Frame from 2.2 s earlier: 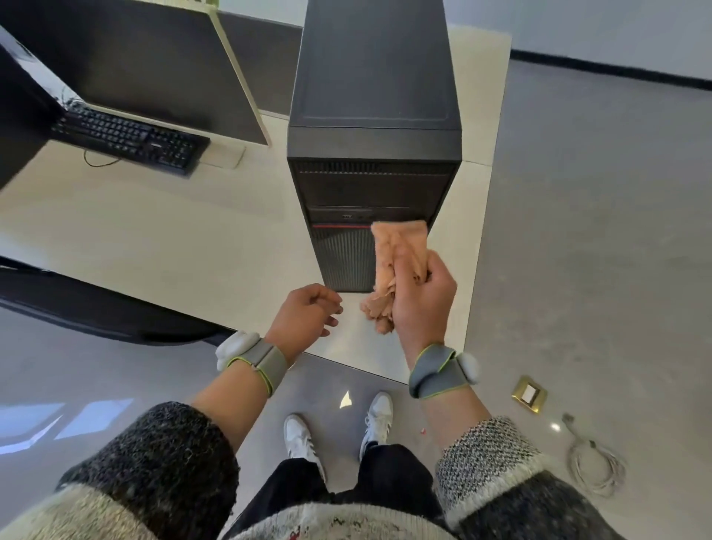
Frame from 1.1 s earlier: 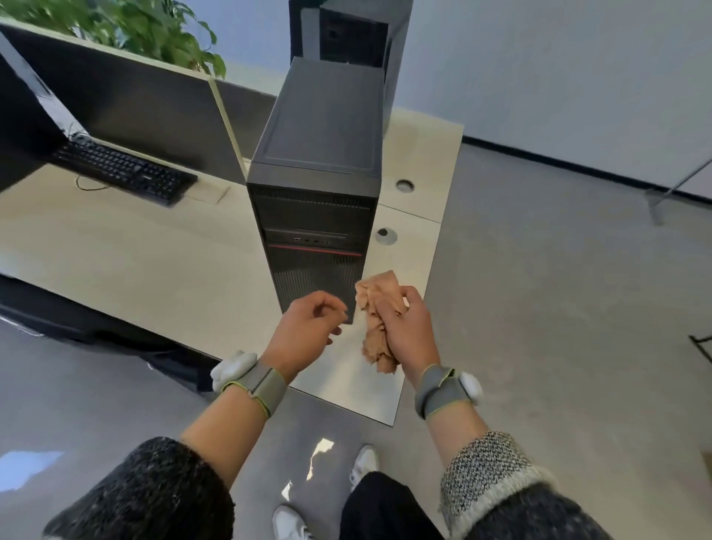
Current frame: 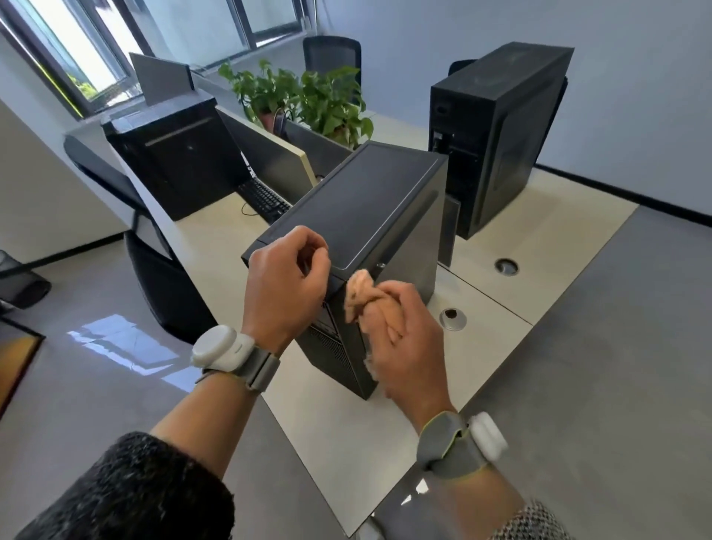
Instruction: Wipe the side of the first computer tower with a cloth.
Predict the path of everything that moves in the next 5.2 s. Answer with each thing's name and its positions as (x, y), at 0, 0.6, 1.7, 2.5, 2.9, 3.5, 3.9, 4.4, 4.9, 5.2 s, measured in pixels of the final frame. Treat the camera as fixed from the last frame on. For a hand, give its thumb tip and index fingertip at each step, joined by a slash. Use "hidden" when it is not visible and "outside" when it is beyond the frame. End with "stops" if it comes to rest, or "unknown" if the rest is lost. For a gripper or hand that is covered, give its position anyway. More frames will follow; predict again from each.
peach cleaning cloth: (374, 311) (384, 297) (405, 260) (400, 252) (422, 241) (428, 222) (444, 210) (456, 181) (457, 185) (465, 189)
left hand: (323, 246)/(328, 249) (344, 228)/(348, 232) (362, 209)/(358, 213) (361, 207)/(360, 211) (361, 206)/(360, 209) (375, 188)/(365, 198) (370, 190)/(360, 201) stops
right hand: (371, 303)/(372, 297) (381, 294)/(378, 287) (400, 258)/(399, 247) (391, 250)/(391, 243) (413, 238)/(414, 232) (418, 219)/(421, 212) (434, 203)/(438, 201) (450, 175)/(453, 171) (451, 177)/(455, 172) (460, 177)/(461, 176)

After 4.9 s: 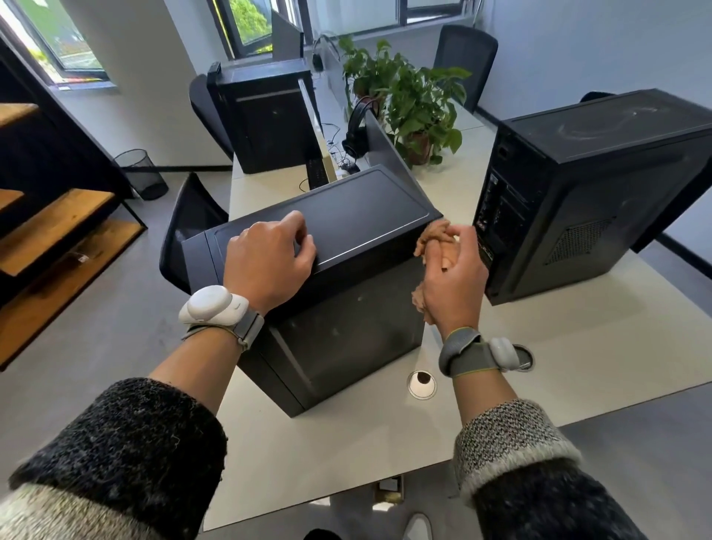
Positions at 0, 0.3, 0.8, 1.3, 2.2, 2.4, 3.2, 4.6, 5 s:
peach cleaning cloth: (436, 254) (445, 263) (429, 289) (423, 300) (404, 278) (407, 320) (398, 320) (380, 289) (371, 300)
right hand: (433, 242)/(439, 239) (443, 247)/(447, 245) (429, 273)/(430, 270) (421, 289)/(425, 285) (402, 266)/(406, 260) (403, 309)/(401, 304) (399, 306)/(396, 304) (376, 283)/(380, 278) (365, 293)/(371, 288)

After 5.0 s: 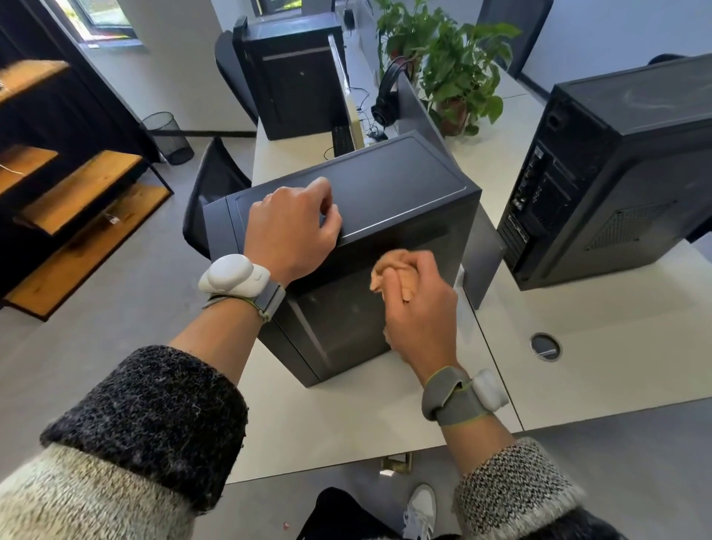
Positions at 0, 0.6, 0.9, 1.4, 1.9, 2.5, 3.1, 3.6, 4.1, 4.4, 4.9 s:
peach cleaning cloth: (395, 278) (379, 298) (377, 275) (361, 298) (356, 320) (327, 301) (341, 335) (335, 325) (303, 304) (334, 314) (299, 311)
left hand: (338, 199)/(327, 207) (336, 198)/(325, 207) (338, 199)/(327, 207) (337, 199)/(325, 207) (331, 195)/(322, 204) (294, 219)/(285, 227) (289, 216)/(281, 225) stops
right hand: (390, 271)/(396, 265) (373, 293)/(373, 287) (371, 269)/(378, 260) (353, 291)/(358, 287) (355, 299)/(357, 304) (330, 275)/(335, 278) (350, 303)/(354, 303) (344, 295)/(346, 297) (299, 286)/(310, 286) (335, 292)/(338, 294) (298, 299)/(305, 299)

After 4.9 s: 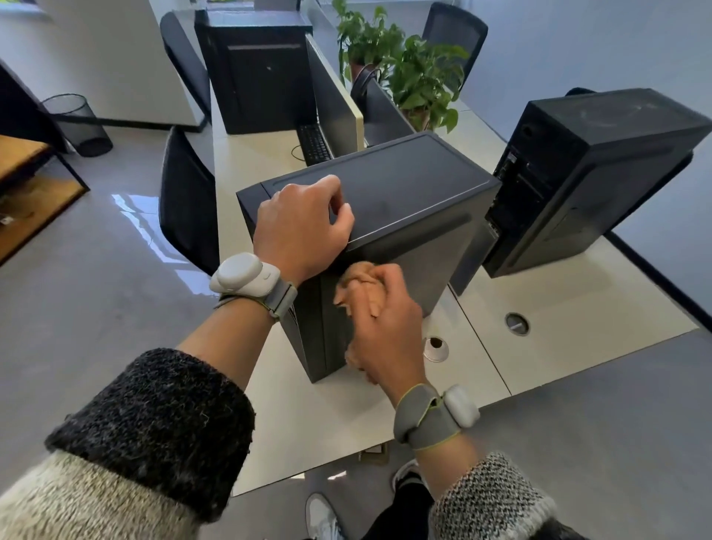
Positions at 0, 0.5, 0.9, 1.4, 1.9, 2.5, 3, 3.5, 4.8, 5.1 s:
peach cleaning cloth: (359, 293) (371, 292) (341, 294) (358, 296) (340, 304) (341, 299) (401, 305) (364, 313) (407, 302) (434, 261)
left hand: (350, 198)/(339, 206) (349, 196)/(337, 205) (344, 196)/(336, 207) (344, 196)/(336, 205) (344, 196)/(336, 205) (345, 194)/(336, 204) (347, 194)/(339, 203) (347, 192)/(339, 202) (412, 202)/(397, 217) (415, 180)/(401, 197)
right hand: (358, 281)/(364, 280) (364, 284)/(373, 280) (332, 286)/(338, 281) (351, 287)/(359, 285) (334, 294)/(344, 295) (344, 288)/(348, 285) (409, 285)/(410, 286) (367, 287)/(370, 290) (415, 271)/(412, 277) (439, 235)/(436, 235)

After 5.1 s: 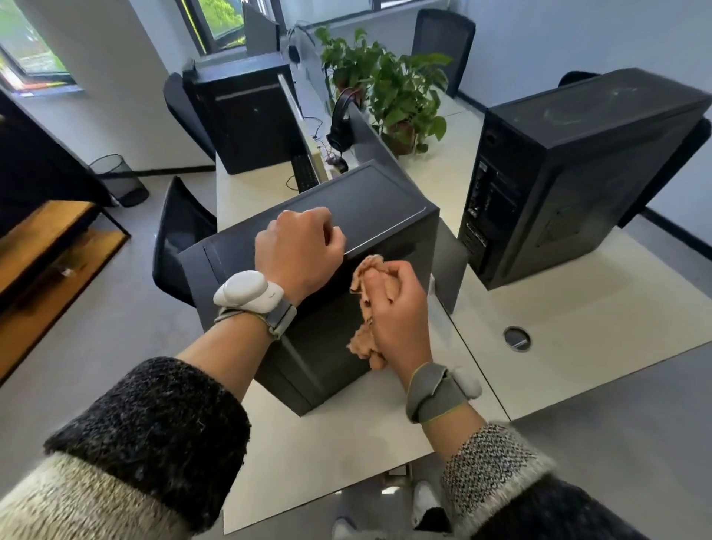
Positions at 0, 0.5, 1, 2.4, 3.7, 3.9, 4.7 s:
peach cleaning cloth: (370, 299) (376, 309) (395, 310) (430, 307) (406, 337) (399, 314) (380, 329)
right hand: (372, 273)/(372, 273) (374, 290)/(373, 294) (396, 285)/(392, 291) (438, 272)/(432, 282) (404, 301)/(400, 316) (402, 277)/(401, 283) (380, 293)/(380, 300)

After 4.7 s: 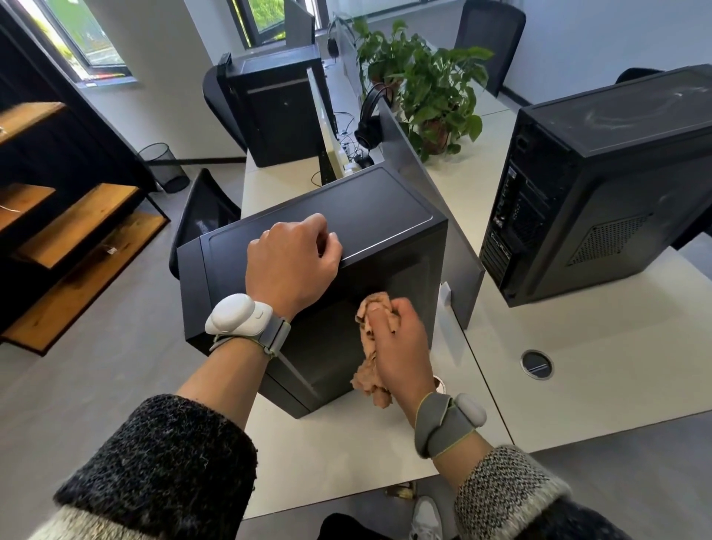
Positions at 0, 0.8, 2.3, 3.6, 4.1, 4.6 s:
peach cleaning cloth: (373, 344) (359, 359) (333, 391) (286, 390) (280, 398) (276, 425)
left hand: (336, 229)/(324, 244) (336, 228)/(324, 243) (321, 235)/(312, 254) (230, 262)/(226, 281) (225, 259)/(225, 279) (222, 261)/(224, 280)
right hand: (376, 306)/(375, 313) (361, 317)/(357, 334) (323, 338)/(327, 375) (288, 347)/(291, 372) (283, 363)/(282, 377) (284, 379)/(275, 404)

